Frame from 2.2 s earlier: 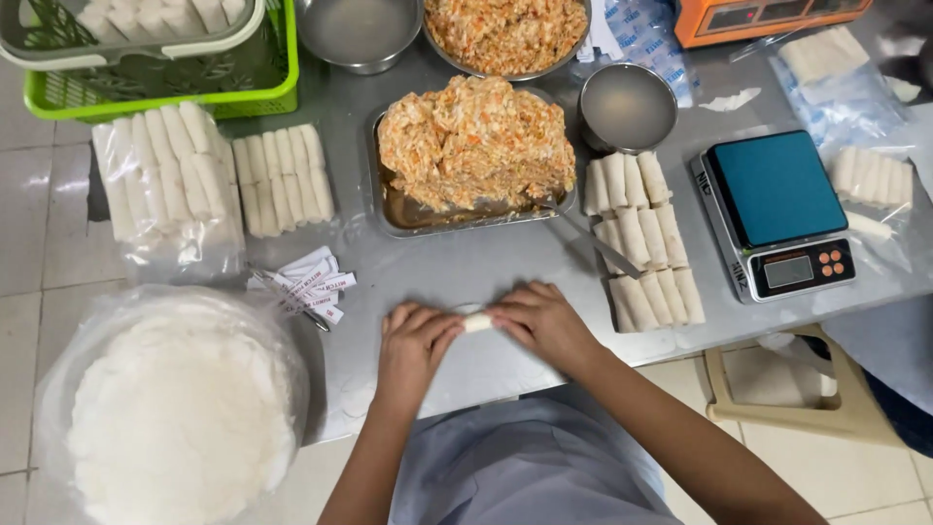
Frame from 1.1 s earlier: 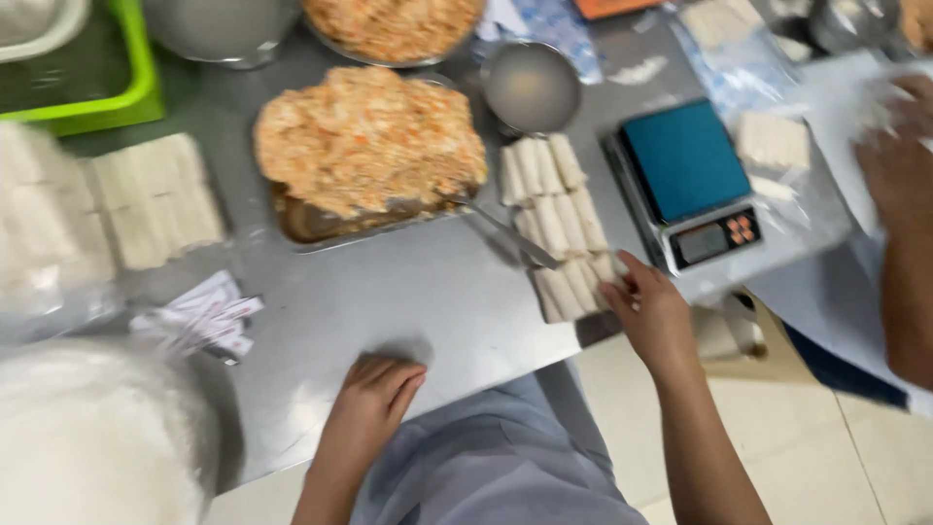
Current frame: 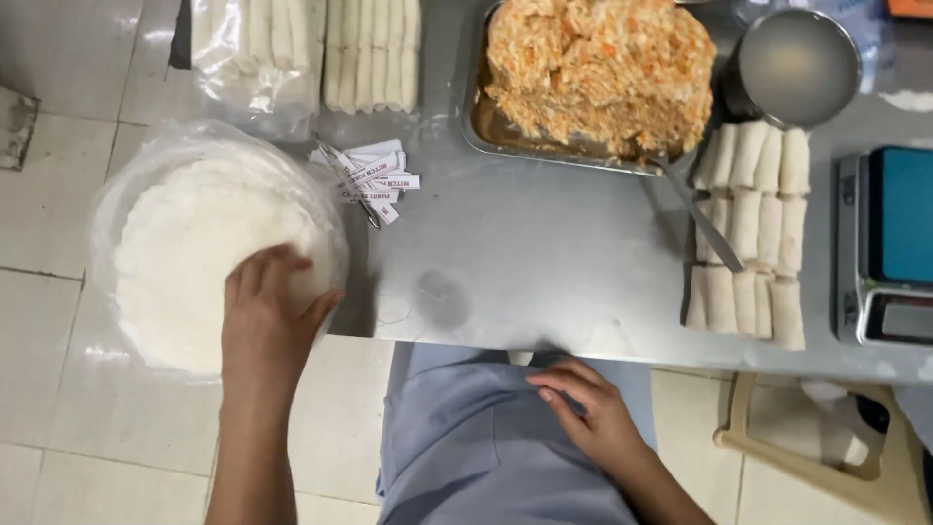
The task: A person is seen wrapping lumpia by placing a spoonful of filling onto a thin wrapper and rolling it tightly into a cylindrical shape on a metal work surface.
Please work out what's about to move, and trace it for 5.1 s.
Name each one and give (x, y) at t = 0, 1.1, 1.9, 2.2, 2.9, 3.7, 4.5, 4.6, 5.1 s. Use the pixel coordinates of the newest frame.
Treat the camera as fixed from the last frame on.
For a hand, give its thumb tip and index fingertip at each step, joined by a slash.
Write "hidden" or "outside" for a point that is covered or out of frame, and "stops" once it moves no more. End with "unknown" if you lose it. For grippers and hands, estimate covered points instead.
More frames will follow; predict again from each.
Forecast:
lumpia wrapper: hidden (525, 279) (553, 279) (528, 253) (539, 259) (550, 284) (559, 271) (554, 271) (544, 300)
left hand: (339, 295)/(305, 268) (562, 354)/(565, 341) (573, 224)/(582, 188) (565, 303)/(578, 297) (538, 279)/(535, 274) (533, 280)/(557, 263) (565, 246)/(563, 215) (545, 233)/(558, 220) (186, 286)/(208, 277)
right hand: (544, 389)/(527, 378) (581, 352)/(586, 324) (592, 339)/(583, 331) (613, 322)/(615, 295) (620, 321)/(614, 296) (615, 288)/(600, 260) (575, 245)/(591, 206) (593, 228)/(585, 216) (629, 268)/(611, 260)

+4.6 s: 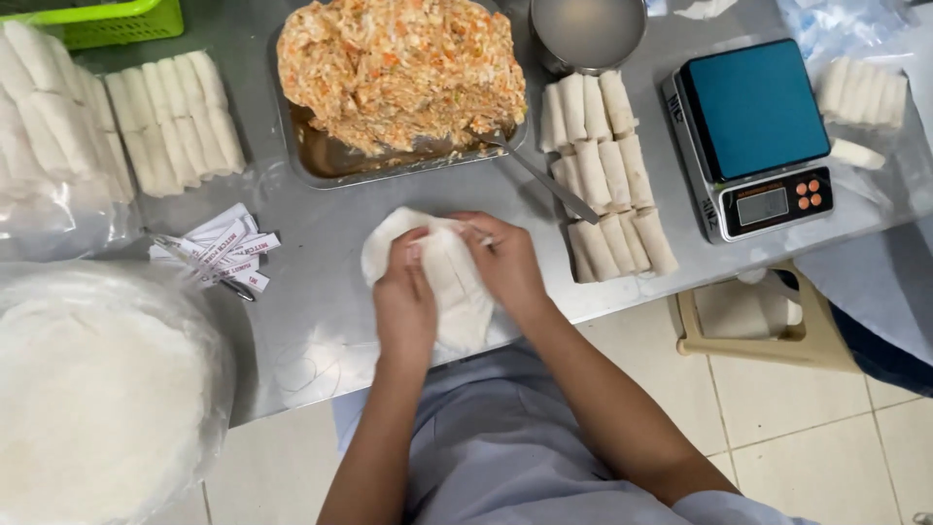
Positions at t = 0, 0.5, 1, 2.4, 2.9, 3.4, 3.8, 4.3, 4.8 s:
lumpia wrapper: (437, 280) (432, 313) (426, 267) (406, 291) (441, 311) (444, 298) (455, 298) (434, 307) (447, 235)
lumpia wrapper: hidden hidden hidden hidden hidden hidden hidden (248, 377) (120, 352)
thin bunch of lumpia wrappers: hidden (196, 423) (93, 408) (93, 408) (93, 408) (93, 408) (93, 408) (93, 408) hidden
left hand: (413, 249)/(424, 231) (34, 450)/(65, 426) (455, 356)/(438, 312) (467, 348)/(463, 344) (424, 318)/(423, 289) (432, 302)/(428, 265) (424, 259)/(421, 249) (85, 399)/(114, 383) unknown
right hand: (461, 226)/(450, 217) (500, 255)/(482, 252) (507, 305)/(508, 262) (472, 335)/(474, 297) (483, 288)/(474, 251) (470, 270)/(455, 240) (468, 241)/(462, 238) (503, 240)/(504, 242) (532, 277)/(553, 217)

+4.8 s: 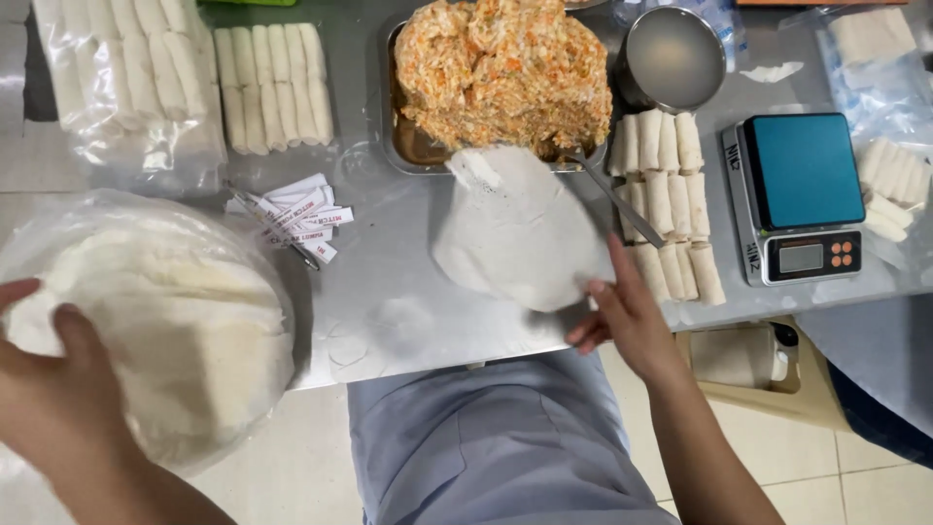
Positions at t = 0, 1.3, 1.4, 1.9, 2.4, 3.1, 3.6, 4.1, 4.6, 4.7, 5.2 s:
lumpia wrapper: (518, 229) (462, 259) (462, 259) (462, 259) (462, 259) (462, 259) (462, 259) (462, 259) (462, 259) (462, 259) (461, 273)
metal fork: (615, 198) (540, 157) (548, 130) (603, 132) (514, 274) (607, 157) (609, 172) (605, 184) (536, 296) (509, 275) (606, 200)
right hand: (591, 280)/(612, 229) (580, 180)/(556, 176) (589, 165)/(565, 160) (652, 152)/(619, 148) (562, 284)/(520, 264) (676, 179)/(622, 153) (672, 184)/(626, 167) (656, 202)/(618, 196) (590, 315)/(553, 295) (557, 298)/(524, 281) (632, 245)/(605, 205)

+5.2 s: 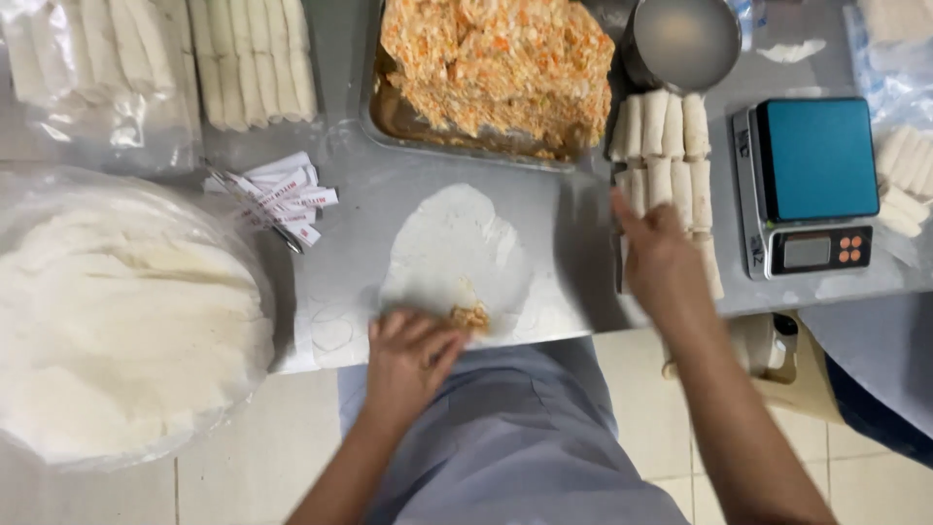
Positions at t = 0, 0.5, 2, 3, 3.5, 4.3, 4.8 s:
lumpia wrapper: (456, 265) (454, 250) (463, 246) (457, 296) (462, 287) (458, 278) (461, 257)
metal fork: (609, 193) (597, 217) stops
left hand: (468, 339)/(462, 339) (460, 309)/(452, 294) (480, 310)/(484, 281) (463, 353)/(466, 345) (452, 319)/(452, 316) (448, 298)/(450, 282) (439, 265)/(448, 252)
right hand: (635, 240)/(608, 198) (466, 312)/(460, 301) (516, 300)/(528, 225) (471, 292)/(458, 225) (466, 333)/(463, 314) (472, 299)/(468, 279) (481, 272)/(476, 258)

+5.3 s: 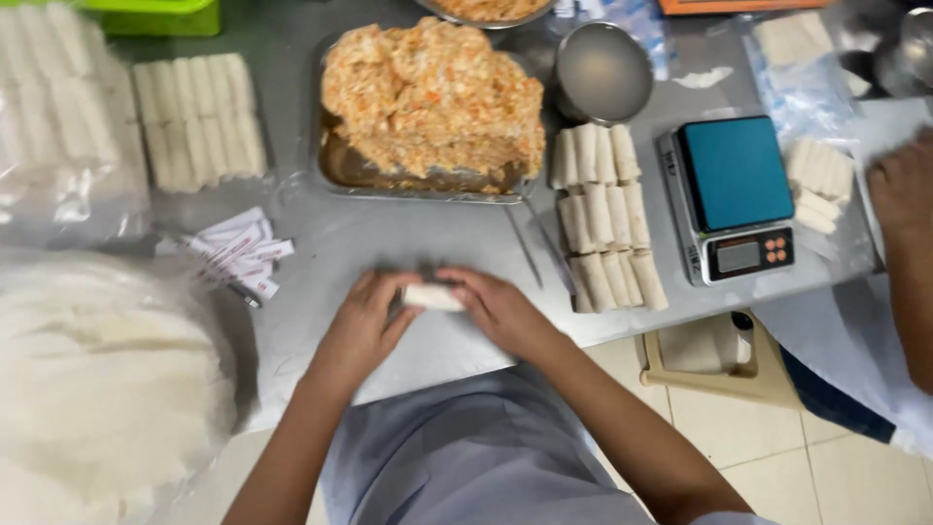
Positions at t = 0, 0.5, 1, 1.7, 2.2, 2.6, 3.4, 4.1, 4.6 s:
lumpia wrapper: (433, 296) (571, 365) (651, 284) stops
lumpia wrapper: (124, 350) (124, 350) (124, 350) (309, 405) (395, 310) (451, 313) (414, 287) stops
metal fork: (545, 239) (545, 239) (545, 239) (545, 239) (545, 239) (565, 214) (532, 177) (491, 269) (499, 328)
left hand: (420, 311)/(421, 281) (540, 376)/(547, 350) (404, 405)/(415, 389) (270, 381)/(293, 384) (343, 303)/(317, 284) (408, 351)/(393, 326) (325, 188)/(314, 180) (356, 306)/(349, 293) (426, 371)/(422, 370)
right hand: (451, 295)/(436, 271) (577, 386)/(568, 348) (631, 278)/(643, 266) (506, 384)/(491, 372) (559, 257)/(563, 234) (588, 242)/(575, 214) (573, 198)/(550, 190) (542, 293)/(510, 280) (553, 333)/(526, 324)

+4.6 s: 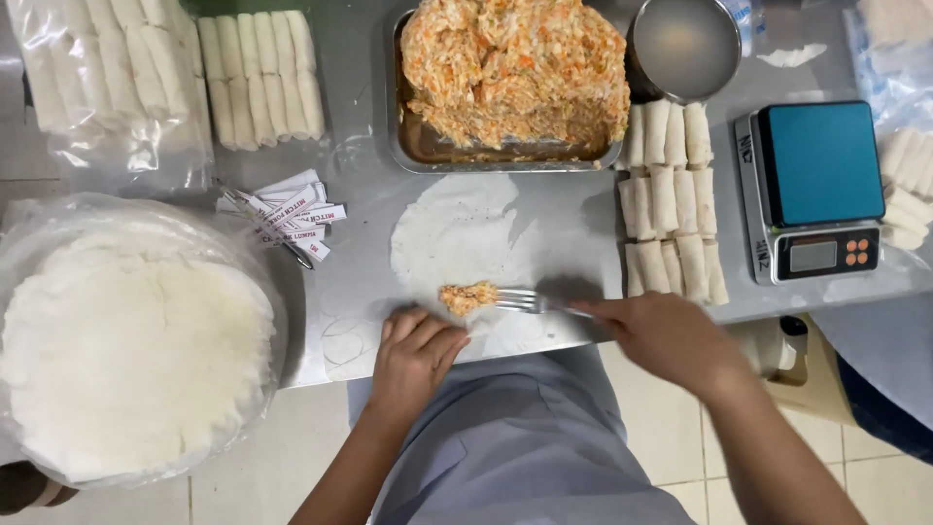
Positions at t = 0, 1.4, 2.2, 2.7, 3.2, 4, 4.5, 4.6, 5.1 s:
lumpia wrapper: (464, 255) (457, 244) (470, 237) (462, 236) (477, 294) (482, 296) (484, 299) (485, 295) (499, 316)
metal fork: (554, 305) (612, 197) stops
left hand: (468, 343)/(464, 343) (422, 290)/(423, 283) (456, 287)/(466, 237) (459, 297)/(477, 281) (477, 358)/(485, 340) (475, 348)/(476, 338) (473, 323)/(468, 319) (475, 323)/(472, 317) (513, 291)/(517, 255)
right hand: (604, 316)/(574, 305) (439, 297)/(432, 290) (493, 283)/(485, 250) (647, 131)/(680, 89) (570, 253)/(583, 179) (487, 350)/(480, 337) (487, 346)/(486, 313) (486, 337)/(483, 311) (491, 333)/(498, 324)

